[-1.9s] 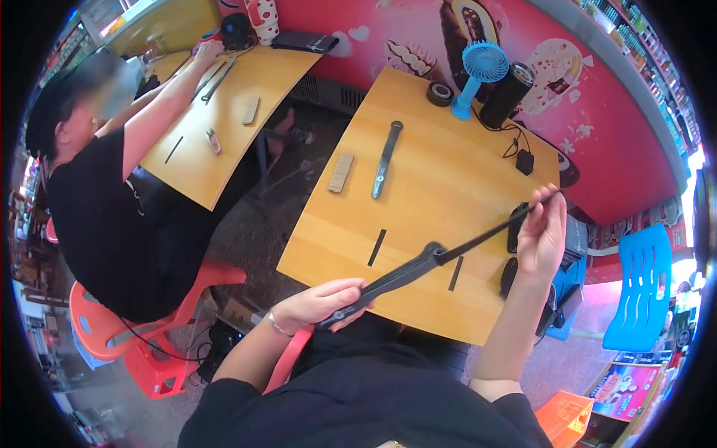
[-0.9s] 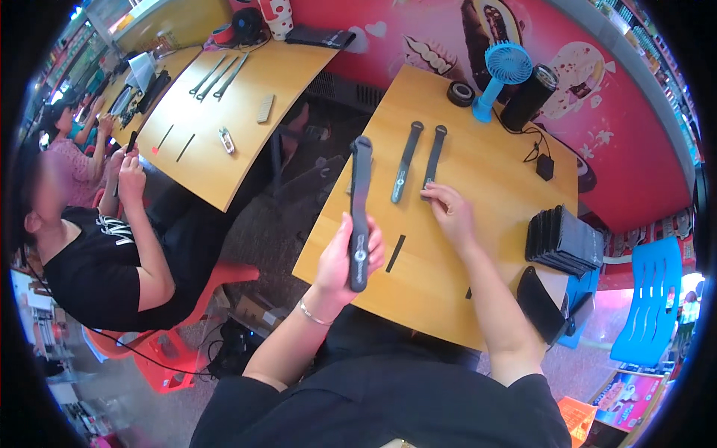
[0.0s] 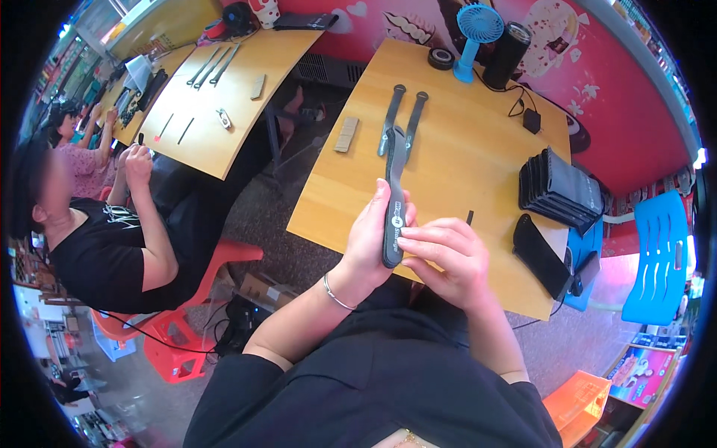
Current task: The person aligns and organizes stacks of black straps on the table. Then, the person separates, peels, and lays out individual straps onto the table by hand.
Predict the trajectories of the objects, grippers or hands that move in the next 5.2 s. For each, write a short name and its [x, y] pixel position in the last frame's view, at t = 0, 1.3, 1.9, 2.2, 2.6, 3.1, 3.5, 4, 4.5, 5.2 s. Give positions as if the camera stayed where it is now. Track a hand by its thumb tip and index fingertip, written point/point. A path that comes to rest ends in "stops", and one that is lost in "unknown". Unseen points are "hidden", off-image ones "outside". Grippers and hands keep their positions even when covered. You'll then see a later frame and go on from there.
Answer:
stack of black straps: [394, 190] [401, 183] [413, 174] [416, 183] [416, 177] [420, 175] [455, 230] [435, 198] [436, 214] [326, 174]
black strap with white logo: hidden hidden hidden hidden hidden hidden [497, 211] [447, 242] [477, 209] [459, 101]
left hand: [381, 178]/[409, 192] [433, 231]/[429, 204] [428, 237]/[433, 214] [428, 228]/[420, 235] [422, 228]/[407, 236] [430, 236]/[413, 241] [398, 275]/[384, 272] [425, 247]/[447, 227] [398, 238]/[416, 245] [314, 194]/[335, 199]
right hand: [409, 259]/[410, 239] [433, 242]/[436, 236] [423, 244]/[436, 232] [431, 231]/[438, 225] [429, 233]/[437, 224] [432, 232]/[436, 227] [537, 184]/[526, 179] [461, 234]/[457, 217] [516, 183]/[498, 176] [462, 113]/[459, 104]

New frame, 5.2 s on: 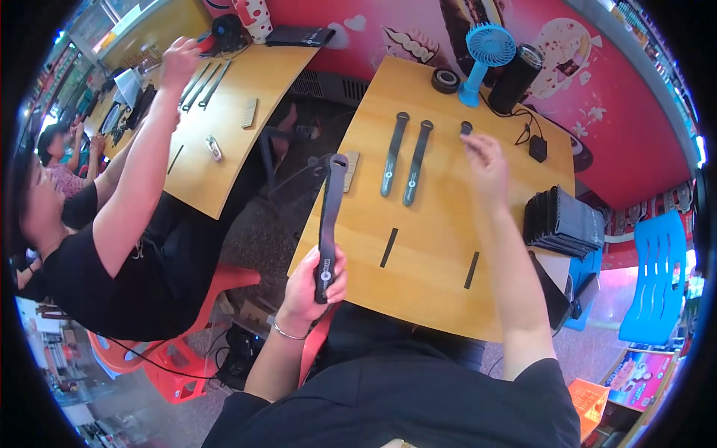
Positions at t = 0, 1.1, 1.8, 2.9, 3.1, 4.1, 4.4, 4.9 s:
stack of black straps: [328, 224] [367, 211] [380, 237] [393, 210] [413, 201] [406, 237] [402, 235] [386, 250]
black strap with white logo: [467, 134] [436, 168] [443, 183] stops
left hand: [317, 246]/[339, 251] [353, 219]/[393, 219] [380, 245]/[403, 237] [444, 285]/[441, 239] [444, 278]/[450, 267] [439, 290]/[439, 286] [432, 284]/[433, 282] [401, 281]/[404, 298]
right hand: [470, 146]/[467, 136] [430, 205]/[436, 183] [417, 311]/[419, 298] [446, 289]/[456, 290] [438, 287]/[451, 283] [446, 290]/[457, 295] [448, 286]/[456, 280] [420, 297]/[423, 283]

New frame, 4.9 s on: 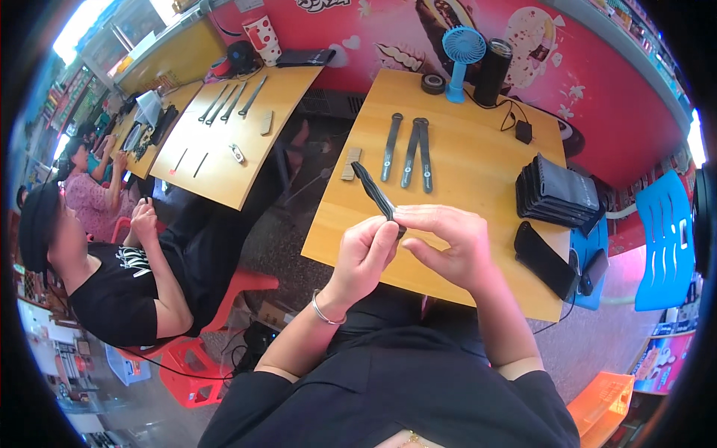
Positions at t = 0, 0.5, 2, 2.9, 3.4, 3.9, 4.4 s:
stack of black straps: [375, 196] [370, 220] [370, 223] [365, 214] [364, 203] [420, 207] [416, 199]
black strap with white logo: hidden hidden hidden hidden hidden [431, 229] [427, 250]
left hand: [390, 222]/[397, 244] [401, 254]/[396, 259] [398, 260]/[394, 263] [397, 253]/[390, 262] [409, 241]/[398, 247] [407, 254]/[389, 265] [413, 263]/[406, 267]
right hand: [408, 237]/[407, 217] [399, 263]/[397, 234] [405, 264]/[397, 241] [402, 258]/[405, 246] [413, 228]/[415, 226] [445, 212]/[442, 216] [422, 250]/[417, 229]

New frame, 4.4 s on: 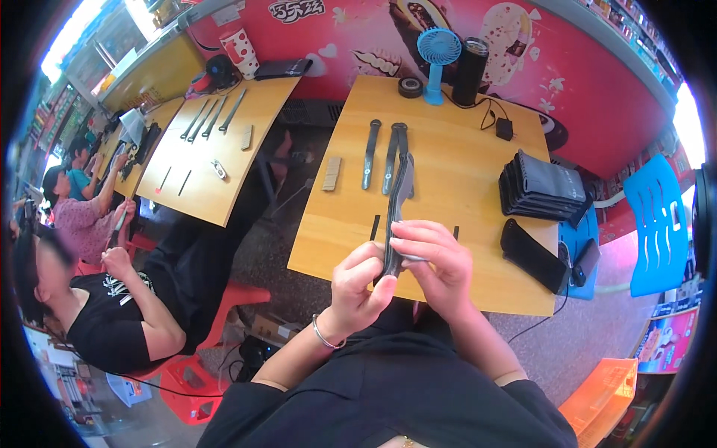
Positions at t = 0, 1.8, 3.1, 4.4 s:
stack of black straps: [397, 207] [333, 142] [371, 131] [370, 123]
black strap with white logo: [391, 158] [391, 158] hidden [399, 135]
black strap with white logo: [412, 256] [450, 136] [446, 158] [446, 158]
left hand: [397, 272]/[391, 275] [348, 150]/[356, 165] [383, 126]/[394, 129] [381, 121]/[390, 128]
right hand: [405, 258]/[399, 237] [460, 158]/[453, 146] [411, 136]/[412, 123] [435, 158]/[439, 157]

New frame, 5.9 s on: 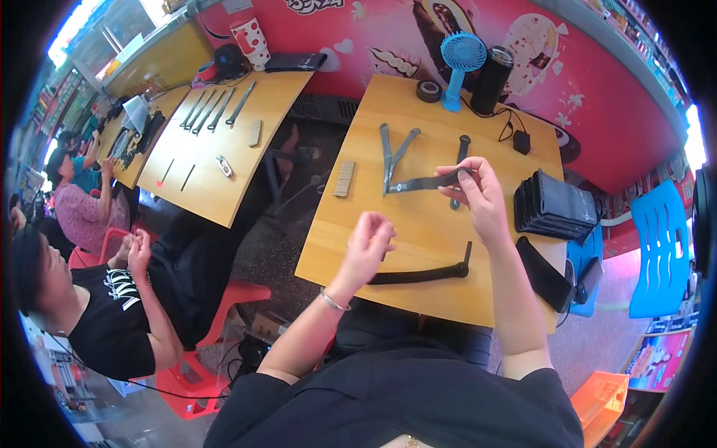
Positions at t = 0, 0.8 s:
black strap with white logo: [387, 157] [343, 191]
black strap with white logo: [399, 157] [369, 216]
black strap with white logo: [431, 183] [446, 240]
left hand: [393, 220]/[394, 216] [342, 176]/[355, 169]
right hand: [464, 168]/[458, 166] [520, 237]/[520, 236]

